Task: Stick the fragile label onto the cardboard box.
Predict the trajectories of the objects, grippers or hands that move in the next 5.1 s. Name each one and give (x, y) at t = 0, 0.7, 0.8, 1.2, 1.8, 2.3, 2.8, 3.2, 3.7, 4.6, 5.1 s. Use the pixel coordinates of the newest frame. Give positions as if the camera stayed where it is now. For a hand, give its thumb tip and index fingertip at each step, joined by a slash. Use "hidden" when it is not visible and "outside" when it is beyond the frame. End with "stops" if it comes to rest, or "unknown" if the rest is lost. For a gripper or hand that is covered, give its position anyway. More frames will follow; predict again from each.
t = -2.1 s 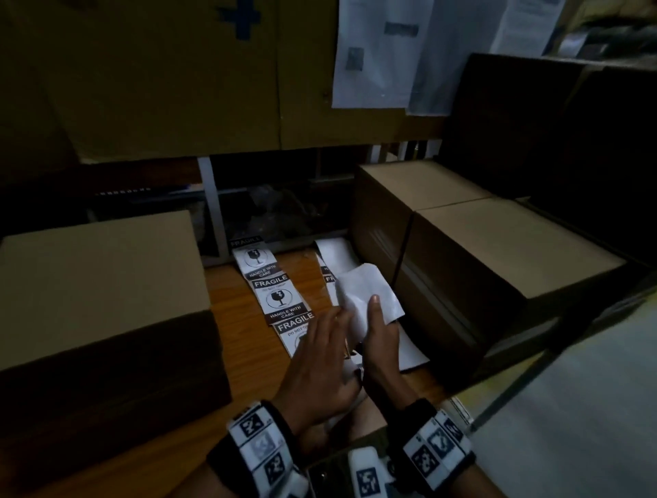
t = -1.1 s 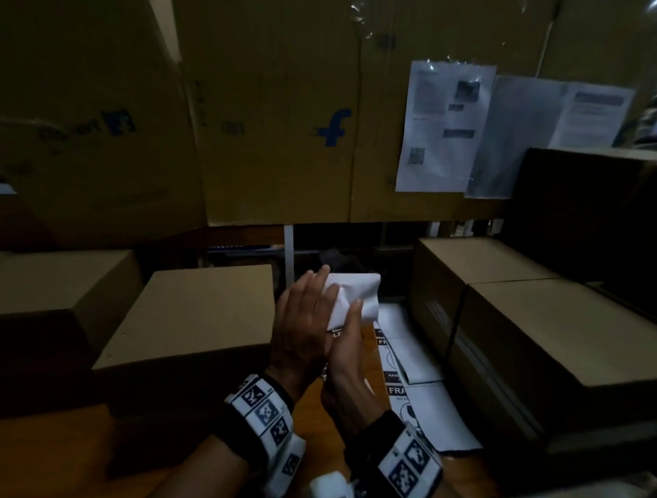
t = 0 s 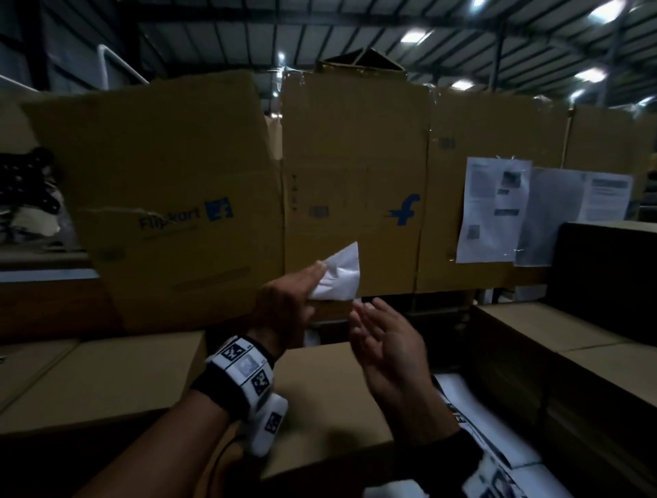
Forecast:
fragile label: (339, 275) (320, 329) (328, 322) (320, 347) (309, 364) (314, 380) (313, 379) (314, 381) (313, 385) (317, 381) (317, 377)
left hand: (325, 298)/(325, 266) (320, 348)/(314, 327) (320, 352)/(294, 319) (308, 352)/(294, 331) (300, 386)/(305, 362) (312, 398)/(309, 376) (314, 397)/(307, 372) (310, 397)/(304, 373) (309, 402)/(294, 358) (314, 417)/(302, 369) (343, 443)/(319, 392)
right hand: (363, 307)/(371, 296) (330, 310)/(327, 317) (339, 304)/(336, 312) (327, 343)/(323, 339) (318, 381)/(313, 338) (323, 383)/(314, 359) (323, 386)/(321, 364) (322, 390)/(321, 370) (324, 387)/(320, 363) (356, 430)/(328, 402) (349, 431)/(330, 409)

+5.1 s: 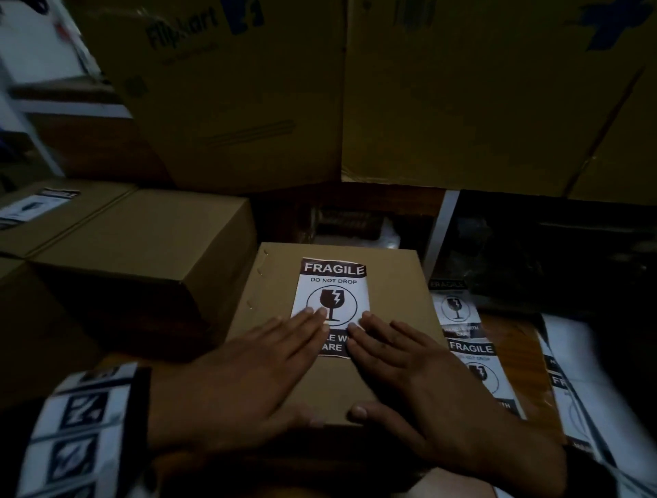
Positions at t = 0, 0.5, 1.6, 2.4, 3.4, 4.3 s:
fragile label: (331, 304) (326, 312) (297, 326) (328, 302) (326, 304) (322, 312)
cardboard box: (331, 385) (331, 385) (331, 385) (331, 385) (331, 385) (310, 399)
left hand: (329, 419)/(333, 322) (300, 433)/(314, 370) (238, 407)/(291, 292) (327, 340)/(334, 257) (309, 356)/(313, 289) (253, 309)/(248, 303)
right hand: (349, 401)/(346, 346) (335, 437)/(352, 354) (345, 432)/(352, 323) (353, 331)/(353, 267) (339, 328)/(342, 286) (386, 351)/(433, 356)

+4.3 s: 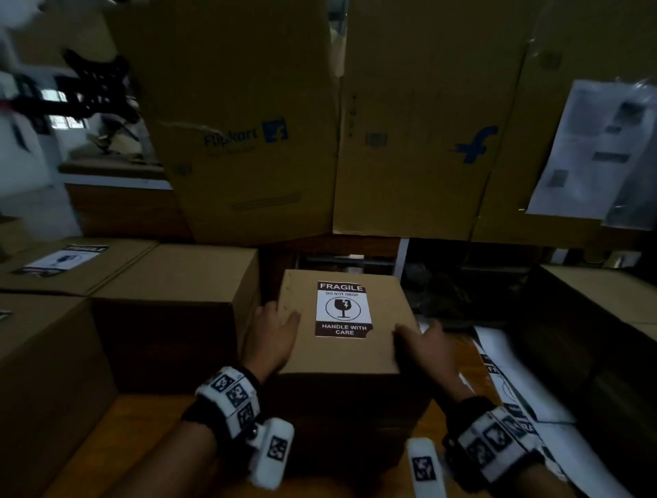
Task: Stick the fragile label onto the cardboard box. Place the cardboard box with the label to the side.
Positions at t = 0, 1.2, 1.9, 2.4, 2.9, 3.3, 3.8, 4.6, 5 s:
fragile label: (343, 309) (126, 362) (113, 343) stops
cardboard box: (344, 365) (153, 425) (143, 395) (130, 393) stops
left hand: (303, 306)/(288, 311) outside/(9, 423) outside/(3, 362) (217, 306)/(215, 194) outside outside outside outside outside
right hand: (389, 324)/(414, 332) outside/(187, 382) (96, 463)/(148, 361) (266, 314)/(344, 197) outside outside outside unknown

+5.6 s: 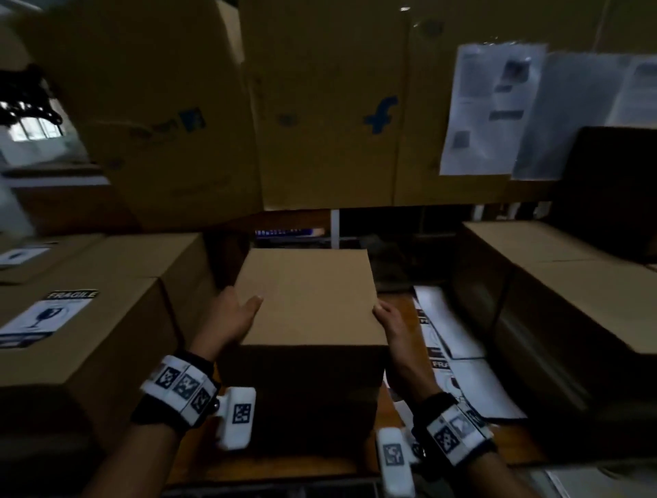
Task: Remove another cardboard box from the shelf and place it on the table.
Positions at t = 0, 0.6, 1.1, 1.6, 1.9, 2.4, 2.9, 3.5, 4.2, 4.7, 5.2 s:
cardboard box: (308, 339) (283, 290) (277, 306) (277, 305) (279, 304) (269, 286) (279, 309) (268, 307) (270, 301) (264, 284) (284, 293)
left hand: (261, 293)/(248, 297) (246, 276)/(233, 263) (237, 338)/(225, 319) (223, 265)/(229, 270) (217, 239)/(233, 244) (201, 242)/(220, 269) (230, 280)/(234, 291) (211, 299)/(215, 283) (220, 271)/(229, 274) (206, 259)/(212, 264) (316, 285)/(298, 249)
right hand: (373, 307)/(368, 304) (324, 302)/(345, 274) (313, 336)/(327, 306) (314, 281)/(336, 269) (346, 240)/(347, 239) (316, 317)/(332, 266) (332, 273)/(333, 267) (296, 308)/(317, 281) (301, 290)/(315, 267) (289, 268)/(306, 246) (366, 282)/(358, 285)

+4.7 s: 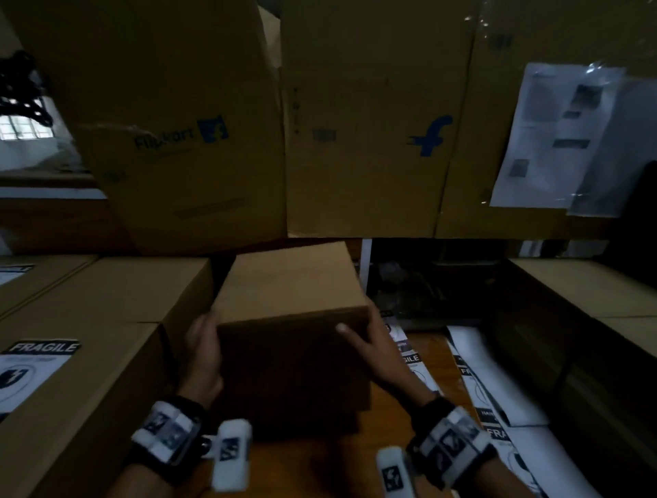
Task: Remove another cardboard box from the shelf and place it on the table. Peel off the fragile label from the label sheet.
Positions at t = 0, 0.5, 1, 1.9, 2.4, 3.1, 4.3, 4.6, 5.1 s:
cardboard box: (294, 334) (319, 343) (321, 367) (312, 374) (296, 356) (284, 364) stops
strip of fragile labels: (413, 365) (413, 365) (413, 365) (413, 365) (413, 365) (452, 419) (440, 412) (432, 413) (440, 417)
left hand: (225, 304)/(230, 306) (375, 349)/(348, 299) (248, 298)/(240, 305) (251, 337)/(248, 323) (323, 376)/(311, 352) (460, 487)/(460, 492) (443, 488)/(443, 479) (440, 493)/(438, 478) (446, 494)/(443, 478)
right hand: (337, 323)/(352, 291) (423, 338)/(406, 337) (376, 354)/(400, 345) (362, 342)/(369, 332) (415, 362)/(416, 350) (506, 473)/(507, 475) (450, 469)/(444, 469) (437, 472)/(432, 470) (441, 467)/(441, 478)

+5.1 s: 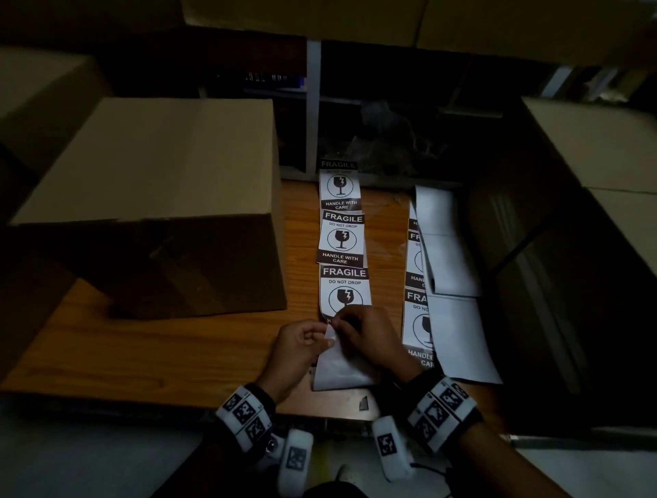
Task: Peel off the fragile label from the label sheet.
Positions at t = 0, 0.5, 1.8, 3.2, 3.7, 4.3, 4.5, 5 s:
left hand: (332, 341)/(333, 329) (329, 339)/(329, 328) (330, 343)/(332, 330) (329, 344)/(330, 329) (326, 342)/(327, 326) (325, 343)/(327, 327) (324, 342)/(326, 327) (331, 323)/(335, 329)

